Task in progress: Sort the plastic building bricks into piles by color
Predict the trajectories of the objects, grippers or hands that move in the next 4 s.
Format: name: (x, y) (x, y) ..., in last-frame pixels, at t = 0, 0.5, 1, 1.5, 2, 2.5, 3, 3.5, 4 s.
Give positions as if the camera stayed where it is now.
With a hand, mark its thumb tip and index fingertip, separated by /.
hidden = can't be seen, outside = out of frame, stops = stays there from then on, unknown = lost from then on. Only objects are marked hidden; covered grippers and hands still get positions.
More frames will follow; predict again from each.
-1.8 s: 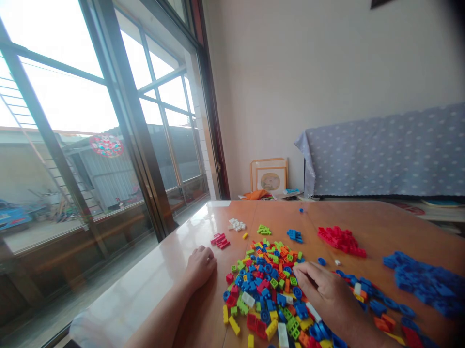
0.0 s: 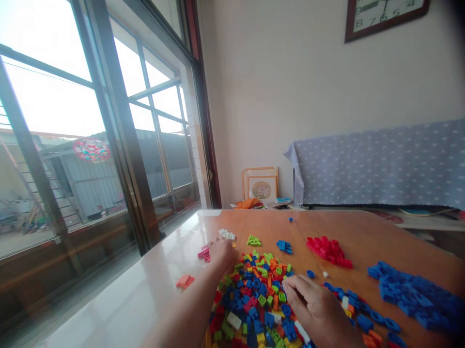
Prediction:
long yellow brick: (234, 246) (200, 265) (199, 281) (192, 276) (193, 281) (193, 281) hidden hidden hidden
left hand: (232, 249)/(232, 251) (198, 266)/(198, 270) (196, 283)/(196, 285) (189, 280)/(190, 282) unknown
right hand: (287, 287)/(284, 295) (287, 292)/(283, 301) (286, 294)/(283, 301) (285, 293)/(283, 302) (285, 295)/(281, 300) (284, 292)/(284, 302) stops

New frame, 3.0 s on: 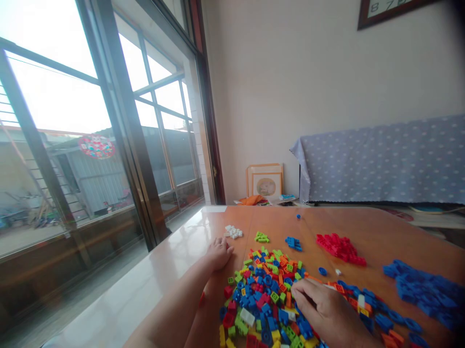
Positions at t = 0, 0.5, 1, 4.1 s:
group of white bricks: (233, 232) (233, 232) (233, 232) (243, 227)
left hand: (233, 248)/(228, 242) (236, 246)/(231, 241) (235, 242)/(233, 241) (241, 227)/(239, 225)

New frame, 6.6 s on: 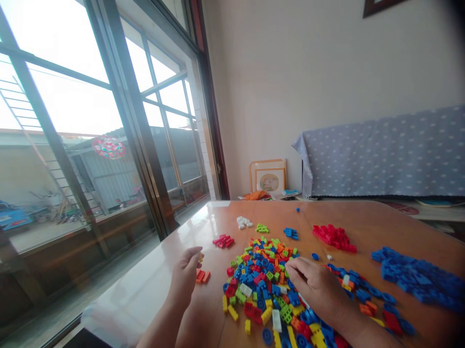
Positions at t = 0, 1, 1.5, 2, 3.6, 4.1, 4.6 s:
long yellow brick: (201, 257) (271, 264) (273, 276) (226, 275) (200, 295) stops
group of orange bricks: (202, 276) (202, 276) (202, 276) (202, 276) (215, 257) stops
left hand: (200, 251)/(201, 249) (272, 264)/(269, 261) (270, 282)/(273, 279) (217, 288)/(222, 285) (213, 261)/(213, 262) unknown
right hand: (292, 266)/(289, 276) (283, 275)/(278, 268) (280, 282)/(280, 287) (289, 292)/(286, 295) unknown

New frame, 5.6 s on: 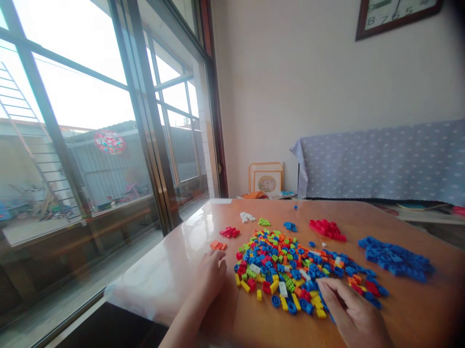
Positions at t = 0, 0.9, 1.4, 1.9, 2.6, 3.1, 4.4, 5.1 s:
left hand: (221, 262)/(226, 259) (231, 242)/(230, 239) (240, 234)/(230, 229) (239, 230)/(232, 226) (239, 221)/(235, 223) (265, 244)/(260, 253) (272, 263)/(272, 253) (273, 259)/(271, 257)
right hand: (322, 292)/(319, 289) (316, 239)/(314, 244) (315, 244)/(312, 245) (312, 244)/(308, 245) (314, 242)/(310, 245) (313, 244)/(311, 250) (310, 252)/(311, 260) (308, 252)/(308, 260)

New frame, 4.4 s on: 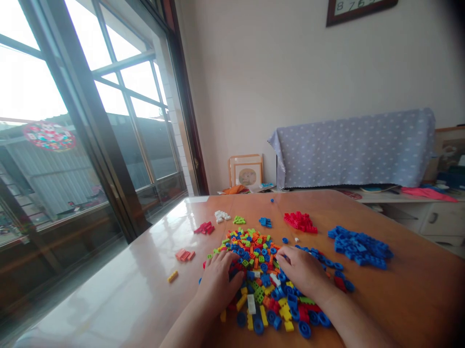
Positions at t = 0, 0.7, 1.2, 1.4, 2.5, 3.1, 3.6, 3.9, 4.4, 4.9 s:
left hand: (240, 274)/(240, 261) (241, 270)/(240, 266) (239, 268)/(239, 268) (238, 258)/(239, 257) (263, 264)/(267, 262) (264, 271)/(264, 276) (264, 273)/(264, 274) (264, 274)/(263, 276) (267, 277)/(264, 277) (265, 270)/(263, 278)
right hand: (281, 256)/(282, 263) (278, 256)/(279, 264) (277, 256)/(278, 265) (278, 253)/(277, 262) (293, 237)/(291, 243) (311, 219)/(312, 219) (307, 216)/(307, 219) (306, 221)/(308, 222) (300, 223)/(300, 224) (315, 222)/(316, 225)

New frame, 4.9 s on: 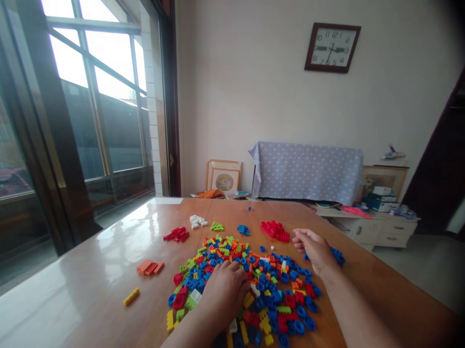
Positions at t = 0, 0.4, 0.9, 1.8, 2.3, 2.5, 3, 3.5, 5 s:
left hand: (250, 282)/(246, 290) (248, 277)/(249, 281) (244, 260)/(243, 257) (243, 261)/(241, 260) (240, 262)/(239, 265) (239, 262)/(239, 266) (258, 299)/(253, 271) (245, 286)/(249, 274) (244, 273)/(246, 269)
right hand: (295, 232)/(294, 234) (289, 236)/(287, 240) (269, 247)/(266, 248) (317, 234)/(316, 235) (320, 241)/(318, 241) (320, 238)/(318, 239) (292, 245)/(294, 252) (270, 270)/(271, 266) (322, 239)/(320, 240)

